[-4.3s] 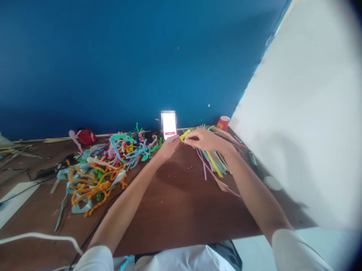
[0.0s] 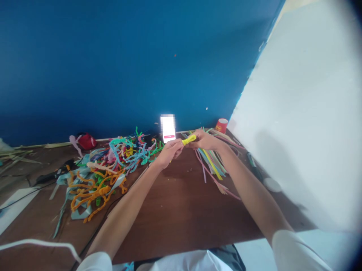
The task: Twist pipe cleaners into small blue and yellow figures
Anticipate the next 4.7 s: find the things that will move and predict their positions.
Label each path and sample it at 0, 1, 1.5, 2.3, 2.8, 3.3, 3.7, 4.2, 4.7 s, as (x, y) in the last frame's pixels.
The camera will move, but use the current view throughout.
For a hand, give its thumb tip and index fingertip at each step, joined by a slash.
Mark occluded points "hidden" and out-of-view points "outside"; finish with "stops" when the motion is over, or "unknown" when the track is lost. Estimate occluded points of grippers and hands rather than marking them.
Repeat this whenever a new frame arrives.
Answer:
yellow pipe cleaner figure: (186, 141) (183, 138) (187, 147) (179, 137) (187, 150) (185, 143) (184, 148) (189, 146) (182, 140)
left hand: (184, 144)/(179, 150) (180, 141)/(178, 147) (185, 149)/(179, 154) (177, 139)/(175, 146) (185, 152)/(181, 157) (183, 145)/(178, 152) (181, 150)/(180, 155) (189, 148)/(184, 154) (180, 143)/(179, 149)

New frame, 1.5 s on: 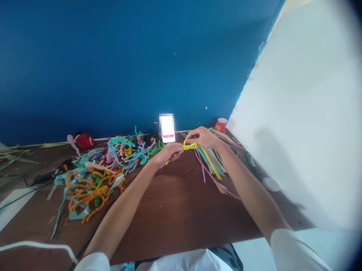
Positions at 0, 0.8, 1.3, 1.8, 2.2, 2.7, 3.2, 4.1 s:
yellow pipe cleaner figure: (187, 147) (178, 137) (186, 150) (184, 143) (183, 147) (189, 145) (181, 139) (180, 140)
left hand: (184, 149)/(178, 154) (176, 139)/(174, 146) (184, 152)/(180, 156) (182, 144)/(178, 151) (181, 149)/(179, 155) (188, 147)/(183, 154) (180, 142)/(178, 149) (180, 143)/(180, 150)
right hand: (188, 142)/(186, 144) (185, 150)/(187, 151) (185, 141)/(187, 143) (185, 148)/(186, 148) (184, 147)/(185, 147) (188, 146)/(188, 146) (183, 146)/(184, 146) (181, 142)/(183, 143)

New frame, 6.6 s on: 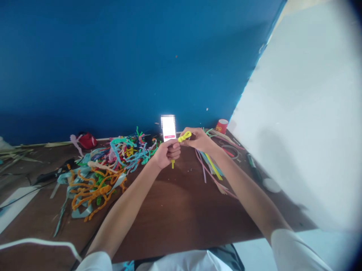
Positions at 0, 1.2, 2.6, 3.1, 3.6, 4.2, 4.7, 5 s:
yellow pipe cleaner figure: (182, 139) (185, 157) (179, 156) (172, 159) (174, 159) (171, 161) stops
yellow pipe cleaner: (213, 166) (213, 166) hidden (206, 132) (193, 134) (189, 154) (186, 153) (182, 154)
left hand: (178, 141)/(173, 148) (185, 143)/(187, 149) (181, 143)/(183, 147) (177, 145)/(178, 149) (177, 146)/(177, 149) (176, 145)/(176, 146) (177, 147)/(176, 148) (175, 147)/(175, 149)
right hand: (180, 144)/(181, 140) (190, 140)/(194, 143) unknown

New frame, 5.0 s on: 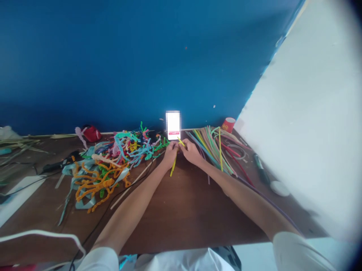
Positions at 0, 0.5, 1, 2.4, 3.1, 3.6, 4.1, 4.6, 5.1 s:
yellow pipe cleaner: (188, 151) (187, 148) (187, 147) (182, 146) (185, 142) (182, 140) (182, 140) stops

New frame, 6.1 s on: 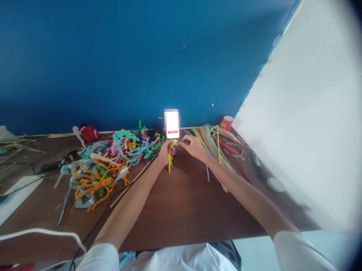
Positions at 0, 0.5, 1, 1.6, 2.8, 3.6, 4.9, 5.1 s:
yellow pipe cleaner figure: (170, 154) (175, 158) (173, 153) (174, 154) (177, 158) stops
yellow pipe cleaner: (178, 142) (186, 147) (175, 139) (179, 142) (187, 142) hidden (183, 142) (187, 144)
left hand: (174, 140)/(174, 144) (186, 148)/(184, 152) (177, 142)/(174, 143) (176, 141)/(175, 143) (188, 145)/(186, 147) (179, 141)/(179, 142) (182, 141)/(183, 147) (186, 143)/(186, 149)
right hand: (179, 142)/(183, 145) (178, 141)/(189, 142) (176, 140)/(179, 144) (181, 143)/(187, 143) (183, 139)/(186, 139) (179, 140)/(177, 142) (187, 143)/(187, 142) (186, 141)/(187, 140)

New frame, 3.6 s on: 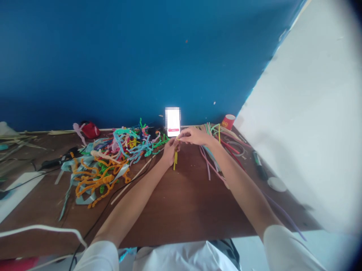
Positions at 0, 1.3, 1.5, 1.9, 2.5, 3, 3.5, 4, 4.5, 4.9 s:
yellow pipe cleaner: hidden (184, 140) (188, 143) (185, 141) (181, 139) (177, 137) (182, 141) (187, 142) (180, 139) (181, 141)
left hand: (180, 139)/(179, 141) (182, 139)/(183, 145) (187, 142)/(187, 148) (185, 140)/(183, 146) (181, 139)/(181, 143) (177, 138)/(178, 141) (179, 139)/(180, 147) (188, 142)/(186, 149) (180, 138)/(180, 144) (180, 138)/(180, 146)
right hand: (180, 139)/(178, 141) (187, 141)/(188, 140) (187, 140)/(188, 139) (184, 138)/(184, 139) (180, 139)/(179, 140) (179, 141)/(179, 141) (183, 140)/(186, 138) (183, 138)/(183, 139) (181, 142)/(184, 141) (184, 145)/(186, 142)

